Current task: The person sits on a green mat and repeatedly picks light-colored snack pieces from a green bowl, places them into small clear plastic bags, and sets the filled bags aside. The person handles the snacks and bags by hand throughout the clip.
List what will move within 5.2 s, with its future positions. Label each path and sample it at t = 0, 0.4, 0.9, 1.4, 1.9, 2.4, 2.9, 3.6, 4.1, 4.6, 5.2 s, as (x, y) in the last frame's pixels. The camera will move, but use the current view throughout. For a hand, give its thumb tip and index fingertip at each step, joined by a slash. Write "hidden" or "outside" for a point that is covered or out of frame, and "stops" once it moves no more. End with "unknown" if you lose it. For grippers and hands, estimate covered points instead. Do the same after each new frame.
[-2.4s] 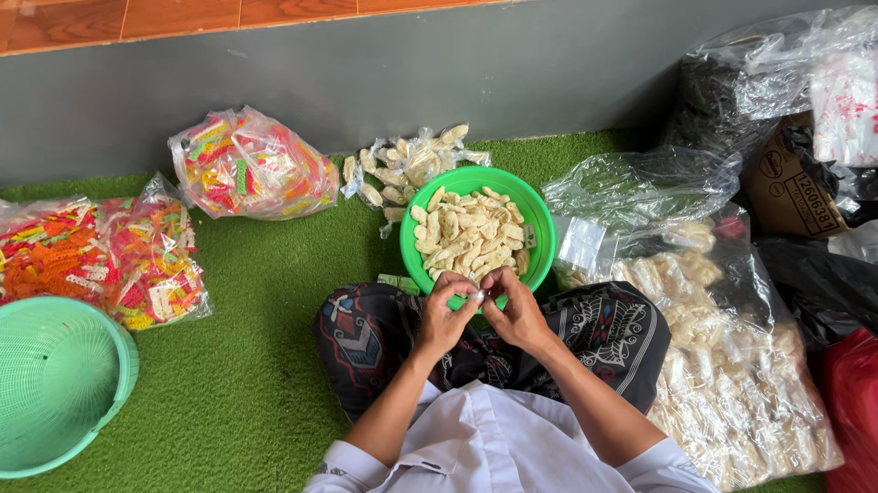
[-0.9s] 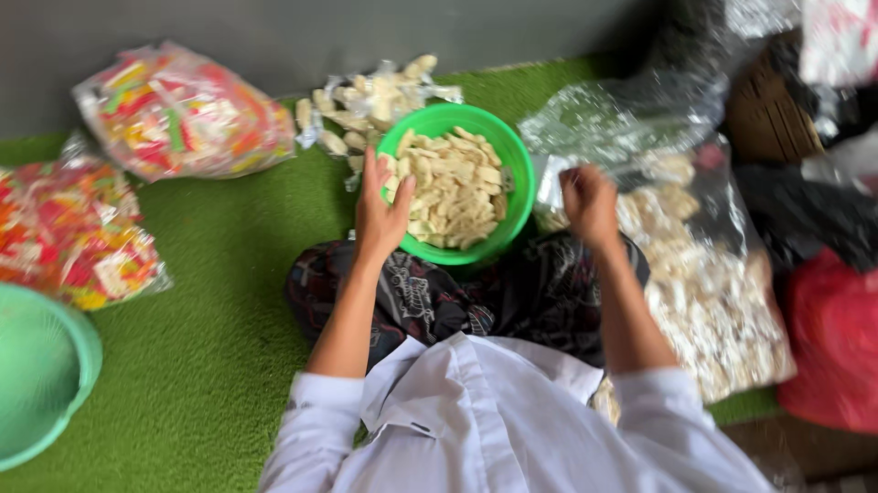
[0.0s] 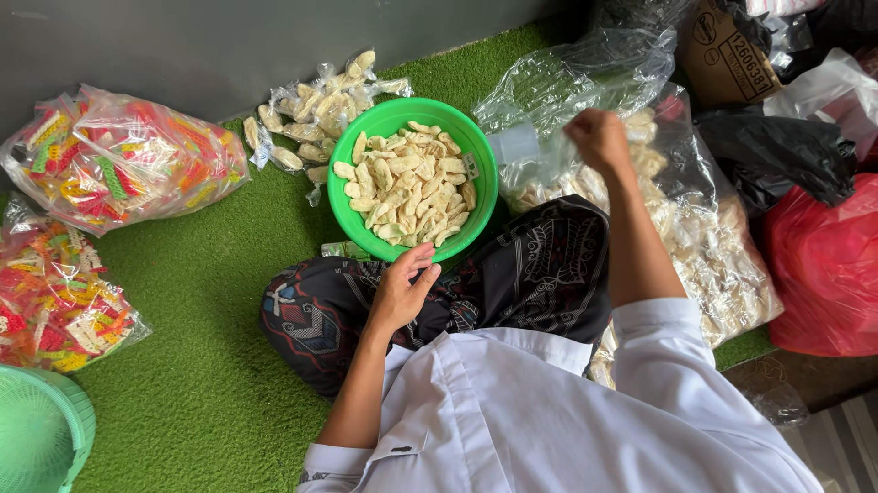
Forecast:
small clear plastic snack bag: (551, 148) (516, 237) (356, 249) (426, 250) (440, 274) (430, 295) (413, 277) (407, 261) (394, 212) (396, 211) (429, 225)
pale oblong snack piece: hidden hidden hidden hidden hidden hidden hidden hidden (418, 178) (398, 208) (423, 222)
left hand: (437, 268)/(430, 243) (487, 261)/(462, 205) (327, 242)/(325, 239) (419, 249)/(410, 246) (425, 254)/(422, 255) (420, 270)/(415, 295) (401, 273)/(405, 266) (387, 272)/(391, 263) (389, 226)/(387, 212) (414, 226)/(384, 179) (433, 242)/(440, 242)
right hand: (569, 129)/(570, 129) (504, 214)/(499, 213) (560, 162)/(563, 159) (525, 209)/(514, 181) (438, 258)/(436, 254) (447, 288)/(441, 284) (439, 185)/(443, 178) (378, 163)/(373, 166) (405, 189)/(394, 182) (432, 225)/(412, 210) (439, 226)/(432, 203)

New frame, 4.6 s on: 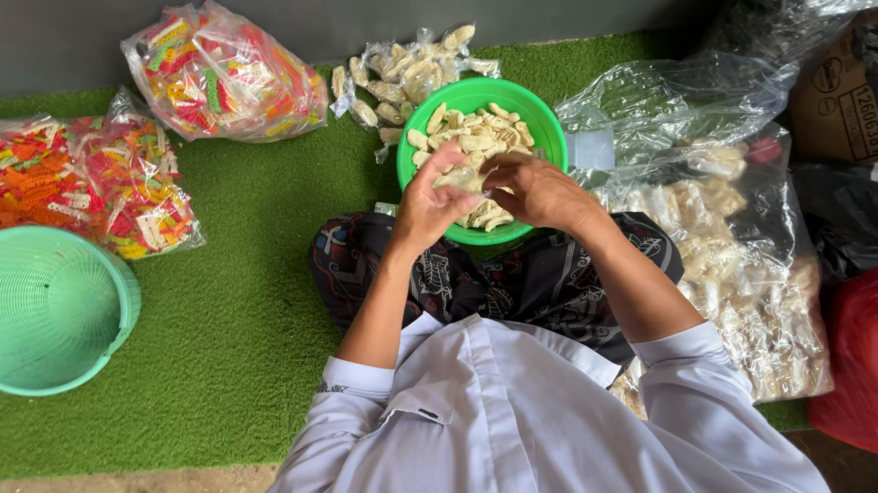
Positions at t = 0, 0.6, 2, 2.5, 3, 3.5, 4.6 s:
small clear plastic snack bag: (461, 183) (488, 205) (535, 267) (498, 209) (502, 201) (502, 202) (485, 214)
pale oblong snack piece: (464, 181) (484, 201) (541, 270) (496, 218) hidden hidden hidden
left hand: (474, 203)/(457, 150) (487, 224)/(492, 226) (514, 291)/(517, 281) (494, 194)/(497, 192) (503, 195)/(505, 186) (506, 199)/(508, 192) (484, 214)/(480, 210)
right hand: (493, 205)/(477, 186) (499, 208)/(499, 184) (519, 256)/(511, 257) (504, 205)/(503, 192) (508, 210)/(511, 192) (507, 210)/(517, 185) (488, 213)/(490, 211)

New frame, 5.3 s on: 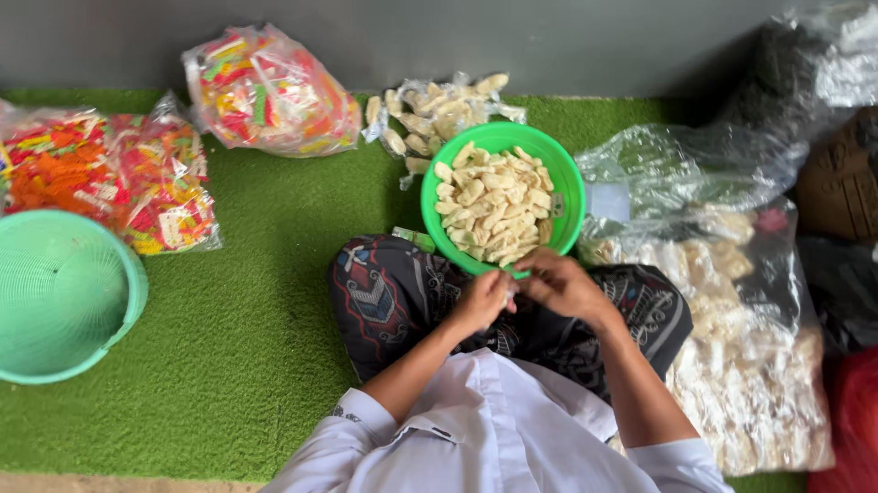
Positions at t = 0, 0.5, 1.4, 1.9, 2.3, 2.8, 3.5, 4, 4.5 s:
small clear plastic snack bag: (510, 289) (505, 291) (510, 284) (457, 186) (417, 139) hidden hidden hidden hidden
small clear plastic snack bag: hidden hidden hidden hidden hidden (600, 225) (526, 219) (515, 227) (501, 263)
left hand: (510, 278)/(515, 291) (508, 271)/(510, 287) (514, 271)/(514, 289) (454, 184)/(460, 188) (463, 212)/(458, 185) (514, 267)/(506, 235) (495, 231)/(501, 228) (495, 239)/(482, 221) (499, 243)/(495, 234)
right hand: (529, 275)/(522, 262) (527, 274)/(526, 265) (522, 278)/(521, 274) (582, 249)/(578, 250) (633, 211)/(637, 201) (617, 223)/(615, 219) (557, 212)/(560, 215) (548, 220)/(553, 221) (513, 262)/(522, 246)

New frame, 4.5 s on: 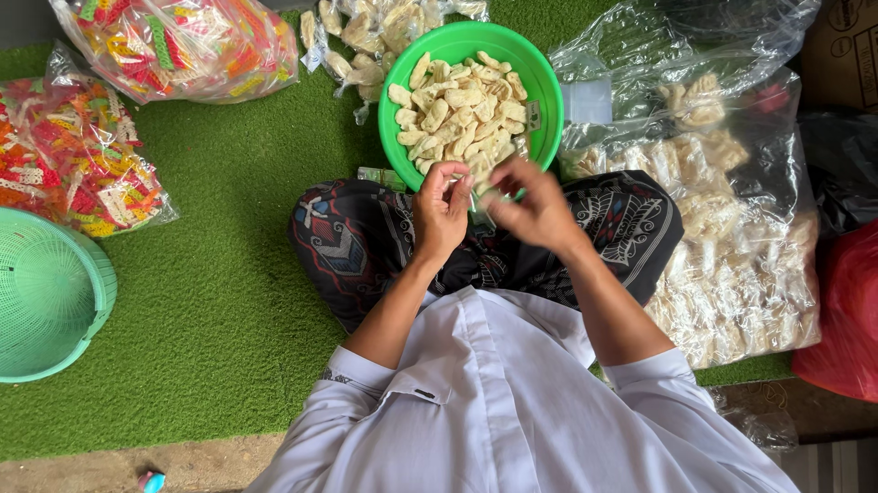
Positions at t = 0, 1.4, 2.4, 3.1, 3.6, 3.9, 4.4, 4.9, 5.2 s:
small clear plastic snack bag: (476, 203) (470, 257) (454, 250) (452, 226) (476, 174) (480, 171) (475, 167) (504, 183) (497, 186)
pale oblong snack piece: hidden hidden hidden hidden (499, 147) (489, 169) (468, 163) (501, 187) (521, 203)
left hand: (472, 179)/(467, 170) (466, 226)/(464, 226) (447, 217)/(434, 221) (435, 185)/(440, 174) (481, 179)/(487, 147) (474, 174)/(469, 121) (498, 188)/(508, 182) (496, 194)/(492, 191) (489, 190)/(488, 184)
right hand: (489, 201)/(497, 182) (475, 221)/(480, 222) (483, 197)/(487, 199) (491, 133)/(488, 131) (491, 176)/(487, 160) (493, 181)/(481, 162) (490, 169)/(490, 163) (518, 169)/(514, 162) (510, 189)/(495, 185)

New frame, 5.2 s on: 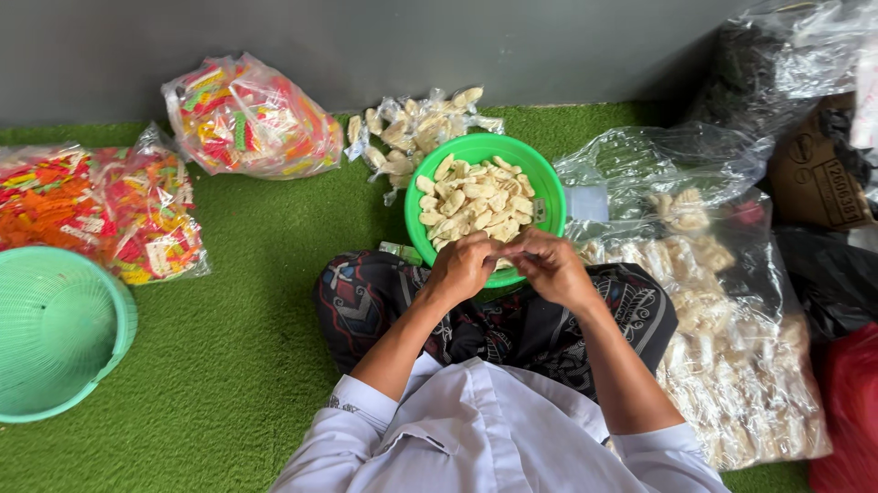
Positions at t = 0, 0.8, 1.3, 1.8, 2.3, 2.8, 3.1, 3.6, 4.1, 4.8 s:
small clear plastic snack bag: (502, 256) (562, 307) (505, 265) (502, 252) (516, 266) (516, 261) (518, 267) (519, 272) (521, 260) (521, 267)
pale oblong snack piece: (524, 270) (569, 306) (506, 272) hidden hidden hidden hidden hidden hidden hidden
left hand: (495, 261)/(494, 255) (538, 318)/(540, 311) (505, 251)/(505, 246) (501, 251)/(502, 237) (519, 267)/(519, 265) (515, 263)/(513, 262) (520, 267)/(518, 265) (523, 256)/(524, 260) (524, 260)/(520, 254) (519, 267)/(519, 277)
right hand: (514, 259)/(501, 254) (532, 298)/(524, 293) (514, 259)/(509, 247) (510, 266)/(512, 236) (521, 261)/(529, 250) (517, 267)/(520, 255) (525, 268)/(523, 260) (523, 262)/(527, 257) (525, 261)/(525, 262) (534, 254)/(534, 249)

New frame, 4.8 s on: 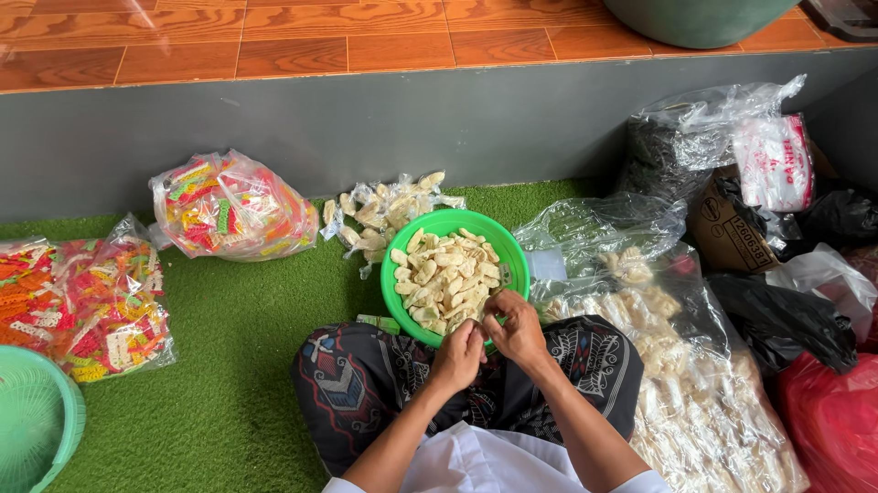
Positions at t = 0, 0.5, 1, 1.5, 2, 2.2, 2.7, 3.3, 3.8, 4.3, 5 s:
small clear plastic snack bag: hidden hidden hidden (535, 278) (555, 245) (525, 284) (447, 269) (461, 325) (422, 296) (417, 312) (437, 306)
left hand: (478, 330)/(480, 339) (409, 260)/(388, 236) (426, 309)/(421, 296) (432, 319)/(428, 308) (518, 279)/(500, 235) (528, 259)/(513, 234) (417, 251)/(420, 247) (461, 301)/(453, 305) (400, 297)/(401, 292) (400, 326)/(401, 321) (441, 307)/(440, 286)
right hand: (489, 315)/(489, 310) (550, 278)/(556, 258) (545, 295)/(547, 284) (546, 275)/(551, 283) (587, 233)/(591, 230) (544, 261)/(546, 258) (600, 265)/(608, 267) (461, 307)/(458, 301) (490, 275)/(489, 273) (441, 304)/(445, 276) (455, 306)/(447, 295)

